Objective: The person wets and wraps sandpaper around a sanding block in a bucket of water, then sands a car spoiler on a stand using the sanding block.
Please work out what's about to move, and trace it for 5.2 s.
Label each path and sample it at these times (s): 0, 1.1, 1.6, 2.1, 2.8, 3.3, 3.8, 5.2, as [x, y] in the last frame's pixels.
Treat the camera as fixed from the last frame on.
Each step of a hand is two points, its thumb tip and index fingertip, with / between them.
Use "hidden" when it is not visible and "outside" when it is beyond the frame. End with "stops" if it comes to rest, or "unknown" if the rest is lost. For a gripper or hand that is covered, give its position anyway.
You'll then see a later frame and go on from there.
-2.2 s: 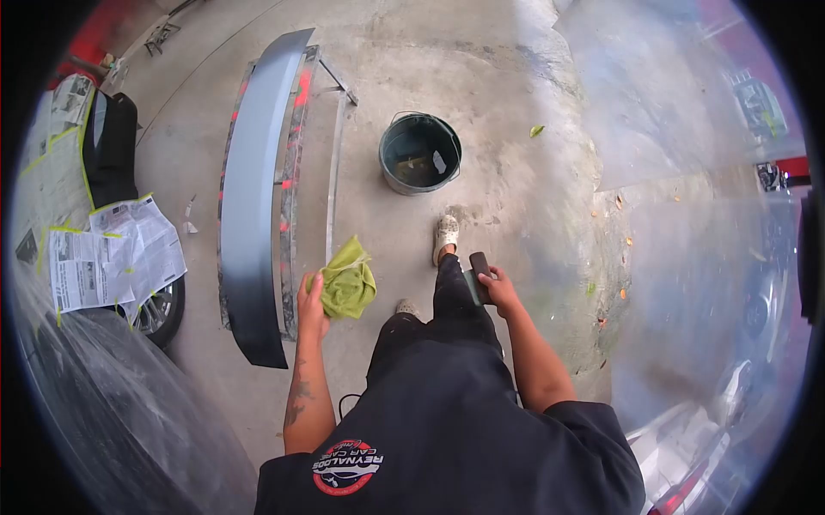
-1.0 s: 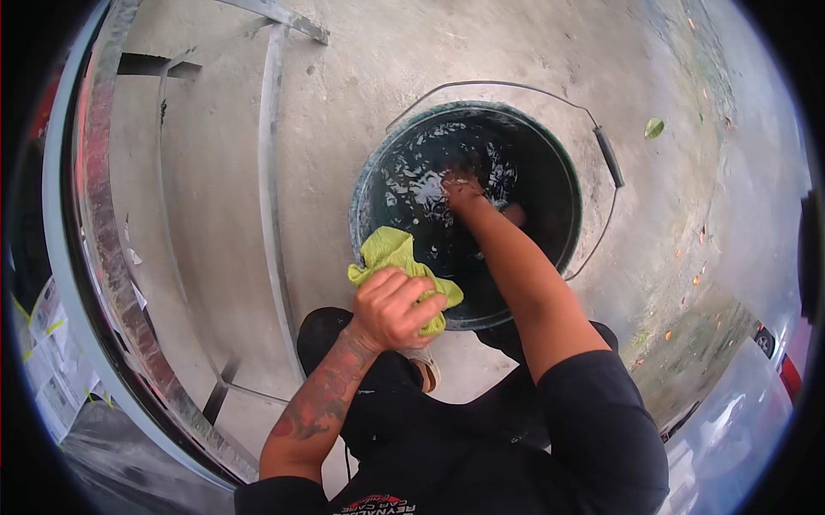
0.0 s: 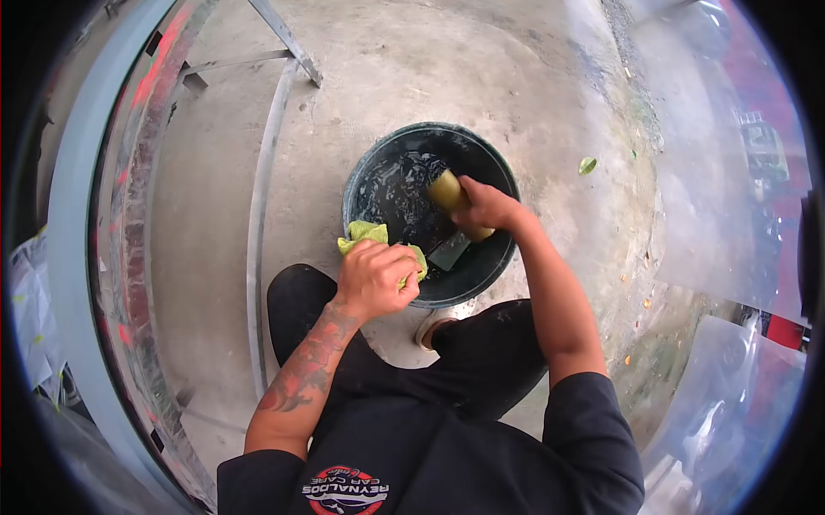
black sandpaper sheet with yellow backing: hidden hidden [415, 177] [434, 214] [422, 208] [413, 204] [428, 219] [463, 208]
yellow-backed sandpaper sheet: [455, 202] [440, 213] [406, 225] hidden hidden hidden hidden hidden
rolled yellow sandpaper: hidden hidden hidden hidden hidden hidden [401, 173] [422, 247]
left hand: [410, 273]/[411, 272] [409, 269]/[409, 265] [406, 269]/[404, 269] [407, 271]/[405, 269] [409, 270]/[410, 264] [408, 270]/[409, 265] [407, 270]/[406, 267] [424, 253]/[428, 234]
right hand: [453, 218]/[452, 185] [401, 223]/[391, 208] [417, 195]/[411, 164] [451, 195]/[444, 173] [398, 248]/[403, 238] [361, 208]/[354, 229] [401, 189]/[404, 199] [451, 187]/[432, 190]

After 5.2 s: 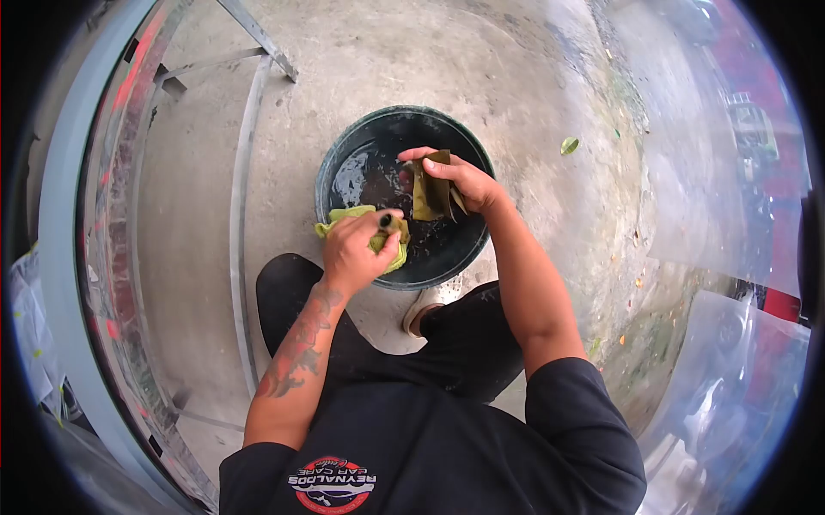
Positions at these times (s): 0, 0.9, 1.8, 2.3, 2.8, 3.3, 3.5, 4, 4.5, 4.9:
yellow-green cloth: [365, 232] [351, 211] [343, 219] [352, 233] [371, 233] [364, 226] [363, 226] [368, 235] [379, 249] [374, 241]
black sanding block: hidden hidden hidden hidden hidden hidden [411, 174] [394, 168] [362, 163] [352, 164]
black sandpaper sheet with yellow backing: [433, 187] hidden [388, 174] [409, 164] [364, 171] [342, 172] [343, 171] [364, 165] [359, 163] [351, 165]
rolled yellow sandpaper: [388, 224] [382, 211] [378, 228] [410, 207] [410, 207] hidden hidden hidden hidden hidden
rolled yellow sandpaper: hidden hidden [388, 158] [419, 153] [420, 137] [411, 152] [411, 152] hidden hidden hidden
left hand: [396, 233]/[398, 214] [393, 237]/[383, 232] [394, 239]/[385, 231] [416, 244]/[399, 221] [346, 190]/[346, 202] [333, 189]/[331, 170] [335, 187]/[332, 176] [349, 187]/[348, 166] [354, 176]/[350, 154] [361, 174]/[331, 146]
right hand: [419, 166]/[402, 171] [364, 222]/[363, 212] [381, 185]/[378, 172] [419, 188]/[418, 156] [416, 178]/[417, 124] [407, 186]/[402, 174] [408, 189]/[405, 178] [374, 187]/[393, 135] [366, 185]/[365, 148] [368, 182]/[354, 152]

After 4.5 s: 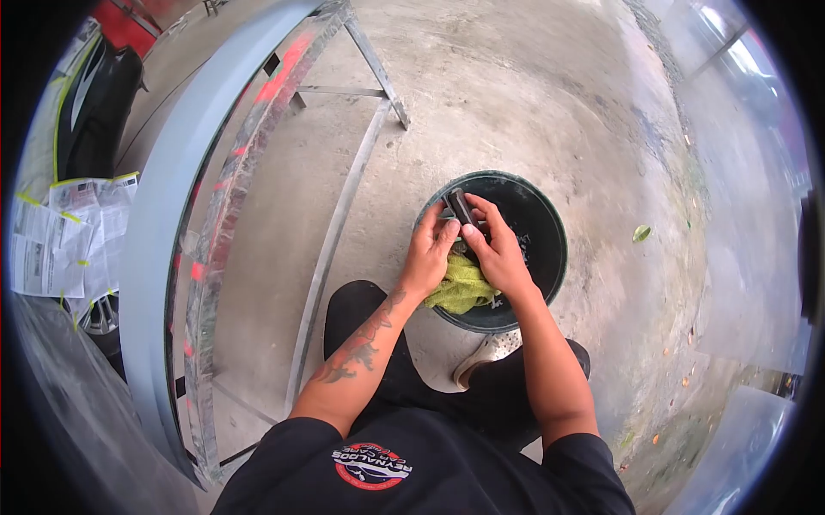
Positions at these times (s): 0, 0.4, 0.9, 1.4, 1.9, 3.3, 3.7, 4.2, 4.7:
yellow-green cloth: [459, 286] [456, 279] [467, 273] [474, 272] [470, 262] [444, 254] [474, 262] [471, 177] [86, 128]
black sanding block: [462, 211] [453, 211] [481, 207] [499, 211] [475, 191] hidden hidden hidden [130, 274]
black sandpaper sheet with yellow backing: [459, 211] [452, 211] [481, 204] [499, 208] [475, 191] hidden hidden hidden [130, 274]
left hand: [454, 220]/[452, 202] [459, 221]/[438, 192] [470, 215]/[454, 186] [486, 213]/[474, 181] [477, 207]/[462, 168] [471, 287]/[469, 261] [489, 257]/[482, 246] [502, 178]/[479, 156] [82, 153]/[84, 141]
right hand: [462, 230]/[466, 200] [463, 228]/[457, 201] [488, 208]/[485, 185] [511, 200]/[501, 179] [486, 213]/[483, 185] [506, 257]/[506, 243] [495, 264]/[505, 260] [501, 187]/[494, 170] [144, 282]/[129, 258]

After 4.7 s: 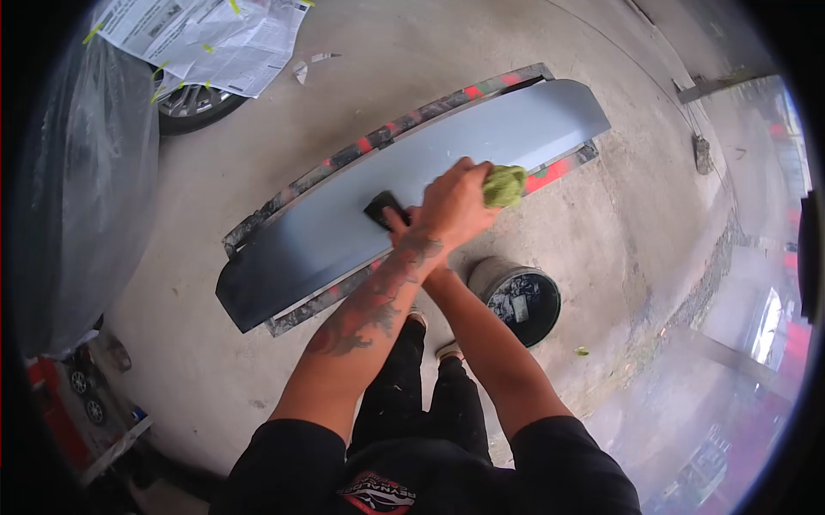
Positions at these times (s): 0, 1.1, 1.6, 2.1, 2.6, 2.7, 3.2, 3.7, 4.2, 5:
yellow-green cloth: [503, 185] [335, 220] [337, 218] [337, 219] [337, 219] [336, 220] [335, 221] [336, 220] [336, 222] hidden
black sanding block: [387, 211] [399, 165] [433, 136] [447, 146] [488, 142] [544, 122] [536, 113] [527, 103] [525, 91] [422, 136]
black sandpaper sheet with yellow backing: [387, 211] [399, 165] [433, 136] [447, 146] [488, 142] [544, 122] [536, 113] [527, 103] [525, 91] [422, 136]
left hand: [492, 203]/[487, 176] [351, 250]/[326, 192] [351, 249]/[329, 189] unknown
right hand: [401, 230]/[399, 205] [411, 188]/[400, 165] [447, 159]/[435, 136] [459, 170]/[450, 148] [493, 166]/[492, 140] [540, 138]/[548, 121] [535, 136]/[539, 114] [527, 121]/[530, 103] [521, 109]/[522, 92] [441, 154]/[429, 131]

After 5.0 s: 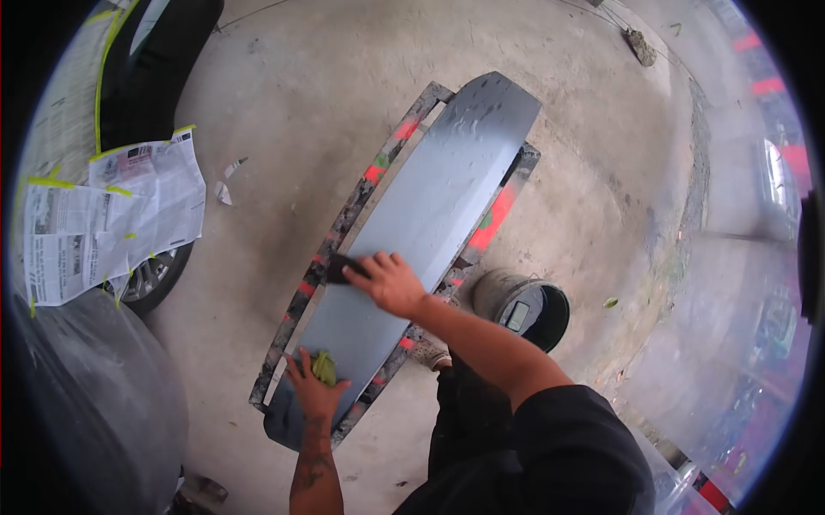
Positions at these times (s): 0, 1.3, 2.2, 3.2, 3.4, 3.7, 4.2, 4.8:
black sanding block: [346, 270] [420, 222] [455, 173] [401, 183] [336, 287] [406, 159] [403, 160] [334, 277]
black sandpaper sheet with yellow backing: [346, 270] [420, 222] [455, 173] [401, 183] [336, 287] [406, 159] [403, 160] [334, 277]
right hand: [374, 276]/[350, 261] [435, 247]/[431, 226] [459, 196]/[461, 174] [411, 209]/[399, 183] [358, 299]/[331, 287] [416, 184]/[406, 158] [421, 184]/[405, 159] [362, 285]/[333, 270]

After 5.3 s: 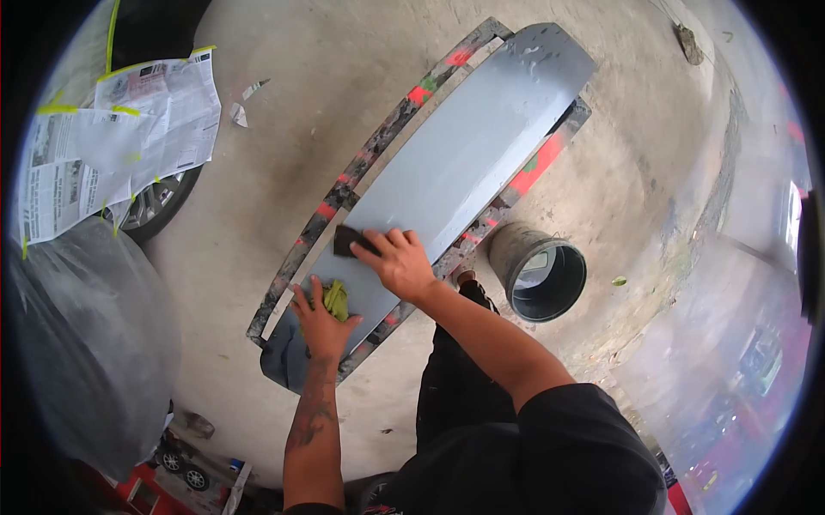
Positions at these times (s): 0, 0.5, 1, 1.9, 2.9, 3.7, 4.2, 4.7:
black sanding block: [353, 243] [361, 278] [371, 286] [374, 275] [329, 261] [333, 242] [331, 262] [343, 277]
black sandpaper sheet with yellow backing: [353, 243] [361, 278] [371, 286] [374, 275] [329, 261] [333, 242] [331, 262] [343, 277]
right hand: [378, 259]/[356, 248] [390, 285]/[370, 268] [392, 308]/[375, 291] [397, 285]/[385, 267] [348, 279]/[328, 261] [350, 266]/[331, 242] [351, 279]/[330, 261] [366, 292]/[353, 272]

